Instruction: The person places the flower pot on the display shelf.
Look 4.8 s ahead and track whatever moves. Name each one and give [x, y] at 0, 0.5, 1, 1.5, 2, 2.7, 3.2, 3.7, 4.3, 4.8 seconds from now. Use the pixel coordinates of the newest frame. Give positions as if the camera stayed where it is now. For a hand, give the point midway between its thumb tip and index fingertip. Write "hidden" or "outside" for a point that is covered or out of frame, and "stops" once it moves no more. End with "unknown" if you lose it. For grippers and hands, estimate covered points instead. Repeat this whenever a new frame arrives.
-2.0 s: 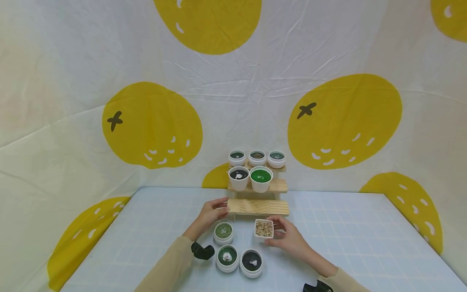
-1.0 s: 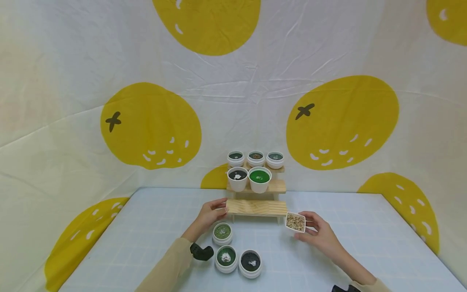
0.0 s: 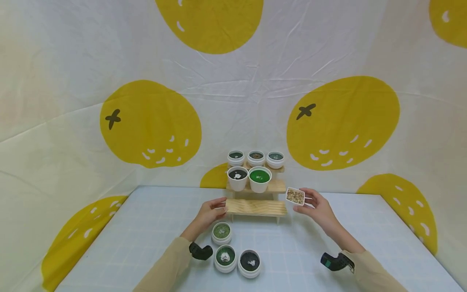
square white pot with pebbles: [295, 197] [292, 189] [288, 184] [285, 182] [282, 181] stops
right hand: [298, 198] [295, 190] [292, 184] [289, 182] [287, 180] [286, 179] unknown

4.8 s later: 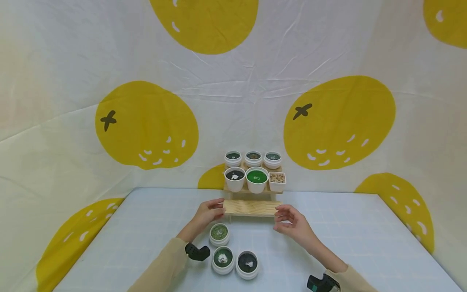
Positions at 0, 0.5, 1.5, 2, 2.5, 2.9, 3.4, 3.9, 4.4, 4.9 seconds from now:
round white pot with black filling: [247, 264] [247, 264] [247, 264] [247, 264] [247, 264] [248, 264] [248, 262] [251, 249] [251, 228] [248, 217]
right hand: [275, 219] [260, 240] [249, 258] [248, 261] [247, 265] [246, 267] [247, 265] [249, 252] [250, 230] [246, 219]

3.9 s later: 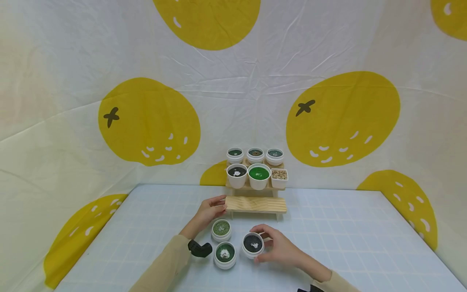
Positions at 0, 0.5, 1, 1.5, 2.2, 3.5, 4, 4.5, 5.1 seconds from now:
round white pot with black filling: [252, 245] [253, 224] [250, 213] [246, 206] [242, 201] [238, 199] stops
right hand: [251, 248] [252, 227] [248, 216] [245, 208] [241, 203] [240, 201] [240, 201] [243, 212] [241, 229]

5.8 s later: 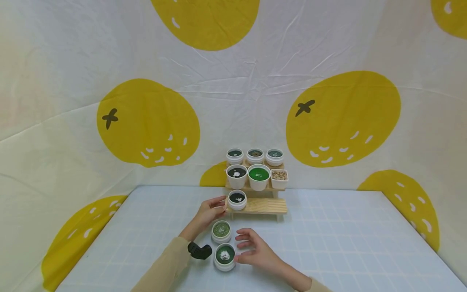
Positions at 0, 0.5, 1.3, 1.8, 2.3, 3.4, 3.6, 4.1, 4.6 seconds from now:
round white pot with dark green filling: [225, 256] [225, 256] [224, 257] [224, 258] [226, 261] [249, 241] [254, 234] [260, 218] [260, 207]
right hand: [235, 247] [230, 255] [224, 259] [224, 260] [225, 264] [249, 245] [254, 238] [260, 221] [259, 209]

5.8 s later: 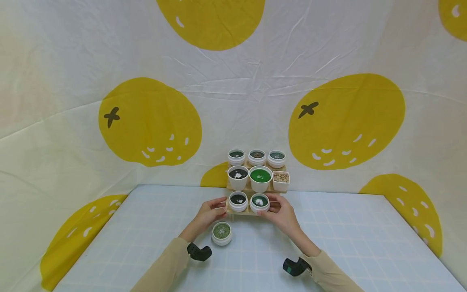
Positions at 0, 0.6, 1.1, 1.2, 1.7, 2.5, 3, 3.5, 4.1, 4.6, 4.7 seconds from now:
right hand: [261, 205] [261, 204] [263, 205] [264, 205] [265, 210] [246, 229] [235, 235] [228, 235] [222, 235] stops

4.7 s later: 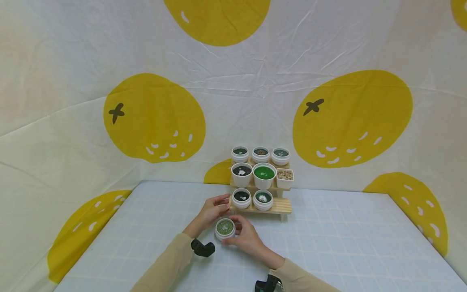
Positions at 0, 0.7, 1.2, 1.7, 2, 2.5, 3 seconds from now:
round white pot with olive green filling: [225, 229] [230, 232] [242, 232] [256, 228] [268, 226] [283, 223] hidden
right hand: [224, 233] [229, 236] [241, 235] [255, 232] [266, 229] [283, 225] unknown

